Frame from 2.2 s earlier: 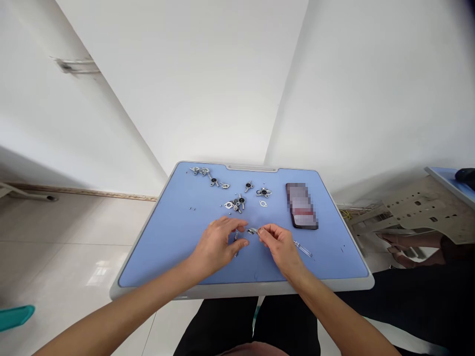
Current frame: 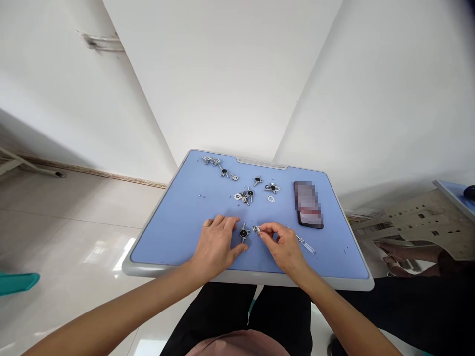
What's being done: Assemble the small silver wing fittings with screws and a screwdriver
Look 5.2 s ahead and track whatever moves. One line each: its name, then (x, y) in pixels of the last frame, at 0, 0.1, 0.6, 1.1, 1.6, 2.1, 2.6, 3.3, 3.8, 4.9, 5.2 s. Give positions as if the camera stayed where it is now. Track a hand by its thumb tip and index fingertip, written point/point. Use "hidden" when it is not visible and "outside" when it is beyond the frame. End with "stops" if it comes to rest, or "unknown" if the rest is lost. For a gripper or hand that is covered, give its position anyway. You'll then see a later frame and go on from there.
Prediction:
silver oval mounting plate: (256, 229) (256, 230) (259, 231) (259, 229) (259, 229) (259, 231) (257, 232) (271, 250) (254, 249) (248, 236) (247, 235)
left hand: (242, 243)/(240, 223) (238, 236)/(246, 221) (249, 239)/(254, 226) (249, 234)/(252, 231) (250, 232)/(252, 232) (250, 235)/(253, 232) (245, 237)/(253, 229) (252, 251)/(252, 231) (244, 240)/(252, 234) (246, 236)/(250, 233) (247, 240)/(250, 232)
right hand: (261, 232)/(259, 232) (262, 233)/(258, 233) (265, 232)/(260, 234) (260, 238)/(254, 242) (258, 237)/(252, 241) (266, 231)/(258, 222) (265, 236)/(255, 227) (273, 252)/(274, 252) (260, 245)/(251, 248) (254, 242)/(253, 236) (257, 237)/(254, 237)

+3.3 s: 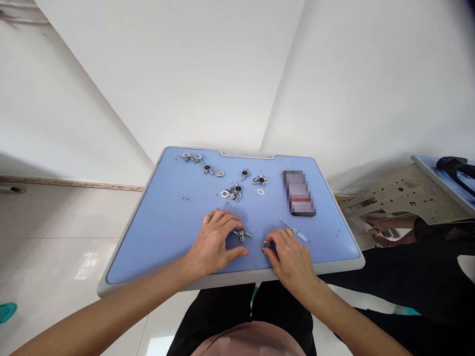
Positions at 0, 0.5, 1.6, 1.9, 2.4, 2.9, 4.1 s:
silver oval mounting plate: (265, 244) (247, 247) (240, 234) (238, 233) (236, 235) stops
left hand: (246, 249)/(244, 229) (236, 238)/(244, 231) (238, 235)/(241, 231) (239, 238)/(241, 229) (237, 237)/(235, 233) (236, 235)/(236, 233) (235, 234)/(239, 232)
right hand: (268, 246)/(268, 245) (252, 242)/(244, 246) (247, 239)/(245, 233) (249, 233)/(247, 234) (247, 236)/(248, 240) stops

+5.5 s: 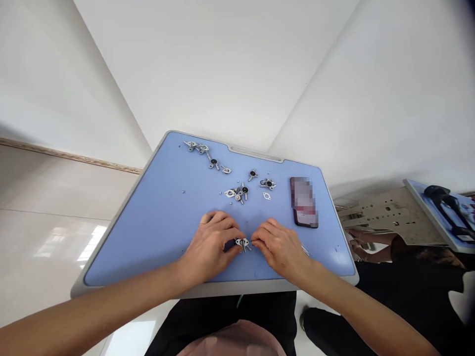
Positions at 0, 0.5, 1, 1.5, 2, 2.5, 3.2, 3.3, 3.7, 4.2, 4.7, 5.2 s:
right hand: (253, 239)/(253, 243) (255, 240)/(253, 245) (255, 250)/(254, 255) (254, 237)/(253, 244) (253, 238)/(253, 243) (256, 232)/(255, 239) (253, 236)/(252, 241) (255, 238)/(253, 241) (259, 240)/(255, 243) (258, 237)/(256, 242) (256, 249)/(253, 253) (254, 250)/(251, 255)

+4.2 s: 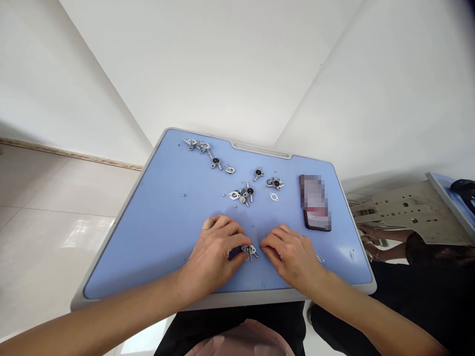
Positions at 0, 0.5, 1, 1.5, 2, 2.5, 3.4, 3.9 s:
right hand: (266, 244)/(264, 249) (263, 257)/(261, 263) (262, 259)/(258, 264) (262, 259)/(256, 263) (264, 258)/(257, 262) (261, 250)/(252, 255) (261, 250)/(258, 258) (257, 245)/(259, 252)

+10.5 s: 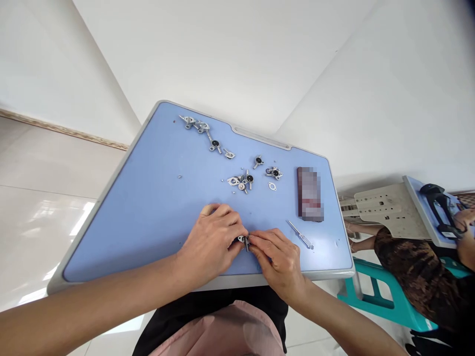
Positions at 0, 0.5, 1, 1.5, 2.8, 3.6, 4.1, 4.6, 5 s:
black and silver winged fitting: (244, 240) (245, 241) (237, 242) (235, 244) (237, 243) stops
small clear-handled screwdriver: (300, 234) (300, 234) (300, 234) (300, 234) (300, 234) (300, 234) (300, 234) (300, 239) (273, 247)
left hand: (243, 235)/(247, 240) (243, 237)/(246, 240) (231, 237)/(239, 241) (230, 240)/(237, 244) (236, 239)/(234, 242) (236, 239)/(233, 242) (235, 239)/(235, 243) stops
right hand: (255, 245)/(245, 238) (261, 236)/(249, 234) (252, 225)/(245, 227) (245, 233)/(240, 237) (251, 243)/(246, 248) (252, 236)/(244, 244) (252, 248)/(244, 236) (301, 241)/(293, 239) (273, 250)/(265, 248)

